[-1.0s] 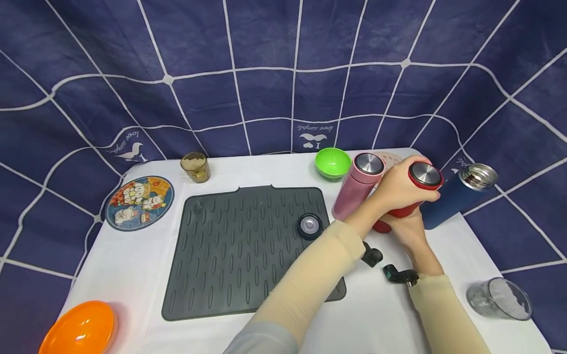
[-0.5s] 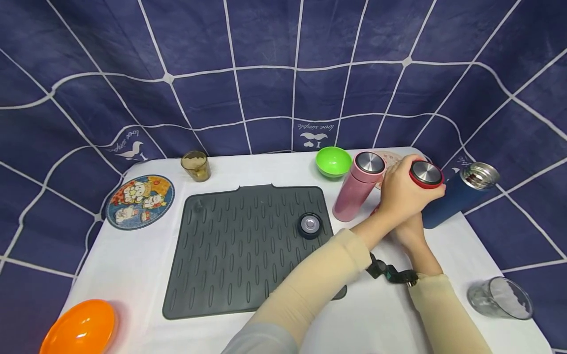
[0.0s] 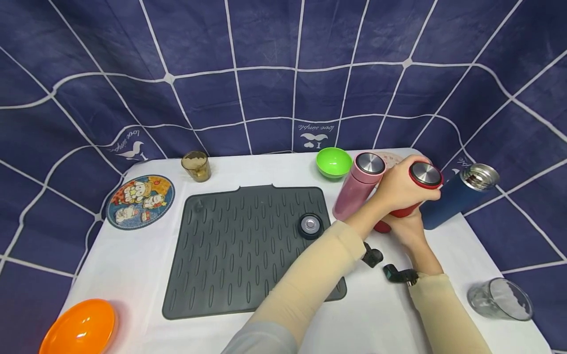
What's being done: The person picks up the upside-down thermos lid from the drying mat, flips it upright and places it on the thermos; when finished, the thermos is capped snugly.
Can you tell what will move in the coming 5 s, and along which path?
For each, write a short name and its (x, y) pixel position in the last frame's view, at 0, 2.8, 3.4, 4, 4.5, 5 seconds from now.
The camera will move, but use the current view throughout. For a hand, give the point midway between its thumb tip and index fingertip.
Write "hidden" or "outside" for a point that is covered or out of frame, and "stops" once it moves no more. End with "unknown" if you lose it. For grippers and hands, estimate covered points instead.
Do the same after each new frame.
left hand: (438, 178) (414, 245) (296, 221) (305, 227) (310, 228) (310, 227)
right hand: (385, 203) (382, 197) (401, 207) (463, 212) (462, 197) (458, 199)

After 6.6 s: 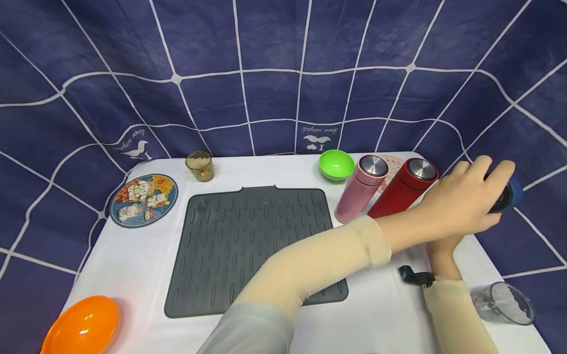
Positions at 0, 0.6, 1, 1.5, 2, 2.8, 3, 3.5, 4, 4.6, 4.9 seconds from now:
dark blue thermos lid: (505, 195) (497, 188) (497, 180) (493, 181) (491, 180) (487, 181) stops
left hand: (507, 193) (499, 194) (504, 179) (503, 182) (502, 177) (491, 179) (491, 179) (485, 178) stops
right hand: (443, 208) (436, 202) (444, 201) (447, 201) (447, 202) (465, 200) stops

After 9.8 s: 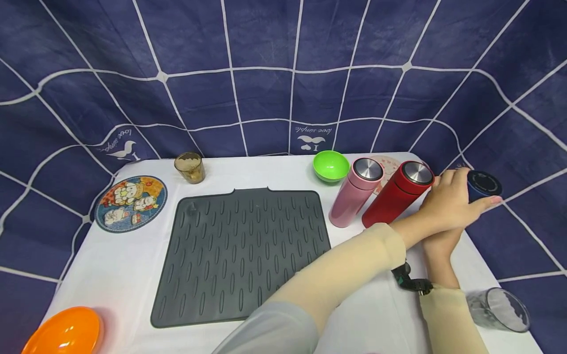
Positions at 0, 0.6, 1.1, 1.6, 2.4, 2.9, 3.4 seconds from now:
right hand: (451, 202) (438, 205) stops

